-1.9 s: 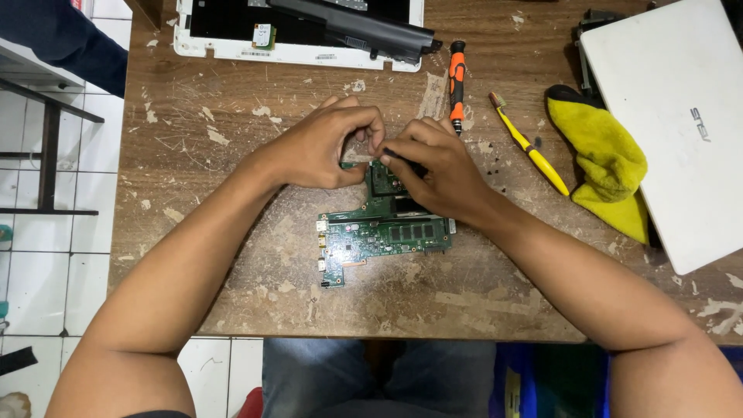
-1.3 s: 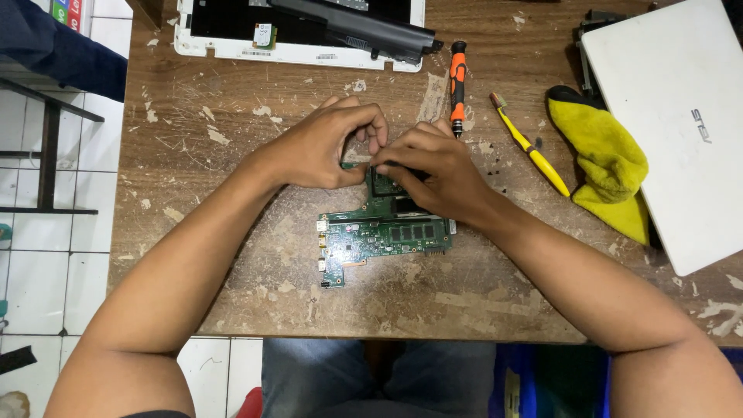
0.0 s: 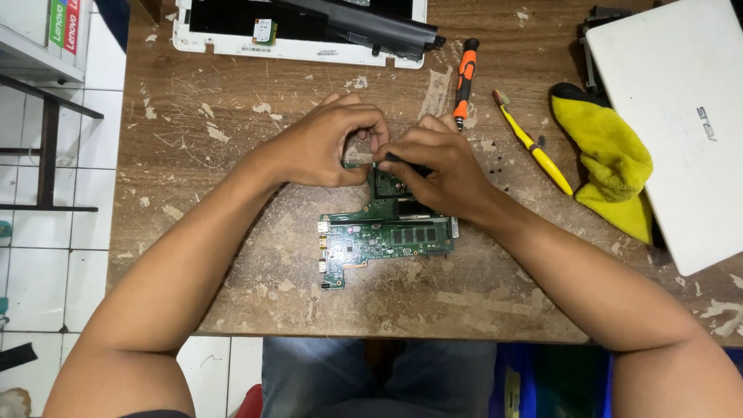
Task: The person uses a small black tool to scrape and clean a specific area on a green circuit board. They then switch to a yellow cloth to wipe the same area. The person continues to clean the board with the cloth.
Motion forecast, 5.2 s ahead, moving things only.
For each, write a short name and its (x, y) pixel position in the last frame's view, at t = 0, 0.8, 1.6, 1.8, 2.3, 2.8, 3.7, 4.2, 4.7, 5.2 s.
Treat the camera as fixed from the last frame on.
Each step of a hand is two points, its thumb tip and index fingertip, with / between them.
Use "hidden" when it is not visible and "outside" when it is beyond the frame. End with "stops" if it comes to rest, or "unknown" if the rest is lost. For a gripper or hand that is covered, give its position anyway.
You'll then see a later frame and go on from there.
left hand: (364, 175)/(380, 151) (362, 177)/(381, 151) (361, 170)/(374, 157) (361, 172)/(373, 160) (364, 168)/(374, 161) (362, 168)/(372, 163) (363, 173)/(375, 164) (364, 173)/(374, 167) (360, 170)/(370, 156) (362, 171)/(370, 159)
right hand: (382, 163)/(374, 155) (382, 162)/(374, 153) (383, 158)/(377, 153) (384, 160)/(377, 156) (382, 158)/(375, 150) (381, 159)/(378, 153) (383, 158)/(381, 155) (384, 150)/(374, 139) (383, 155)/(379, 151) (380, 163)/(374, 159)

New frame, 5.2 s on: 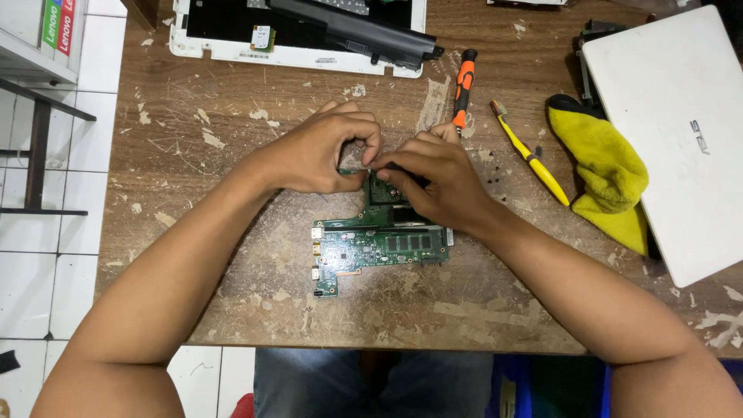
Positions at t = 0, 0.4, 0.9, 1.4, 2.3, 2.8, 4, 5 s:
right hand: (379, 171)/(373, 168) (382, 168)/(376, 165) (382, 169)/(376, 163) (379, 171)/(373, 166) (383, 164)/(373, 157) (380, 165)/(373, 160) (383, 163)/(377, 160) (385, 160)/(375, 151)

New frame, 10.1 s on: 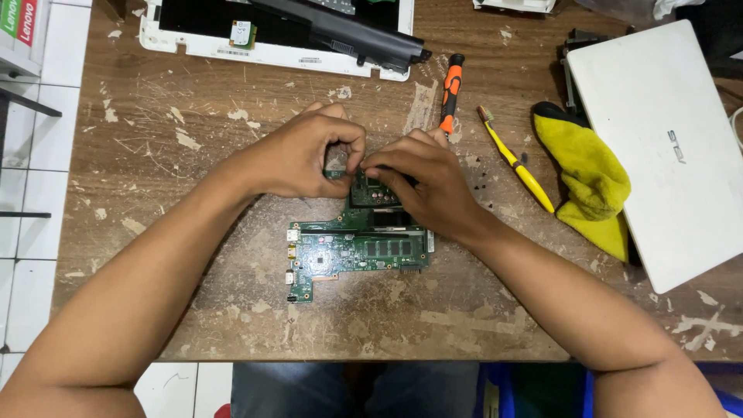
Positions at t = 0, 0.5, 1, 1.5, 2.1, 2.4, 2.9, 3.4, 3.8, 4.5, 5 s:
small black tool: (398, 175) (397, 172) (395, 175) (397, 174) (389, 191) (392, 183) (391, 184) (392, 184) (393, 186) (392, 192) (396, 178)
right hand: (369, 171)/(365, 168) (372, 168)/(364, 164) (368, 172)/(364, 170) (368, 173)/(364, 167) (360, 188)/(354, 182) (362, 183)/(358, 178) (362, 183)/(356, 180) (365, 182)/(359, 179) (364, 182)/(359, 181) (363, 190)/(355, 188) (370, 175)/(361, 170)

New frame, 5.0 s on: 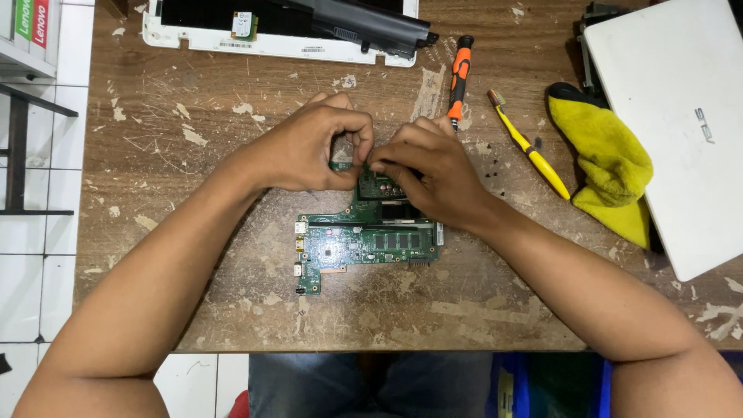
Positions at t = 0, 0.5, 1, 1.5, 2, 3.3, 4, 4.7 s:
small black tool: (403, 168) (399, 187) (402, 174) (406, 169) (408, 167) (418, 159) (407, 186) (409, 162)
right hand: (376, 166)/(368, 161) (366, 188)/(360, 184) (373, 170)/(367, 168) (376, 163)/(370, 160) (380, 159)/(375, 157) (390, 149)/(382, 149) (375, 178)/(367, 177) (381, 165)/(372, 161)

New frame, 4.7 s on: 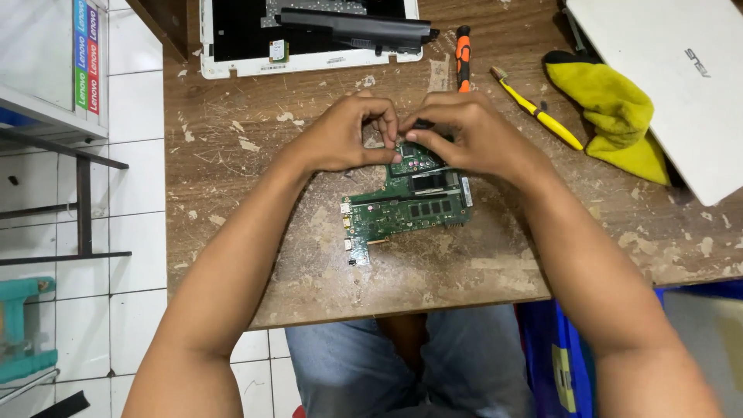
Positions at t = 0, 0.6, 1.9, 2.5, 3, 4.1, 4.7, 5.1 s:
right hand: (408, 135)/(400, 133) (412, 155)/(403, 149) (406, 154)/(406, 149) (407, 140)/(405, 136) (410, 131)/(408, 126) (415, 134)/(410, 134) (403, 150)/(396, 145) (408, 151)/(400, 149)

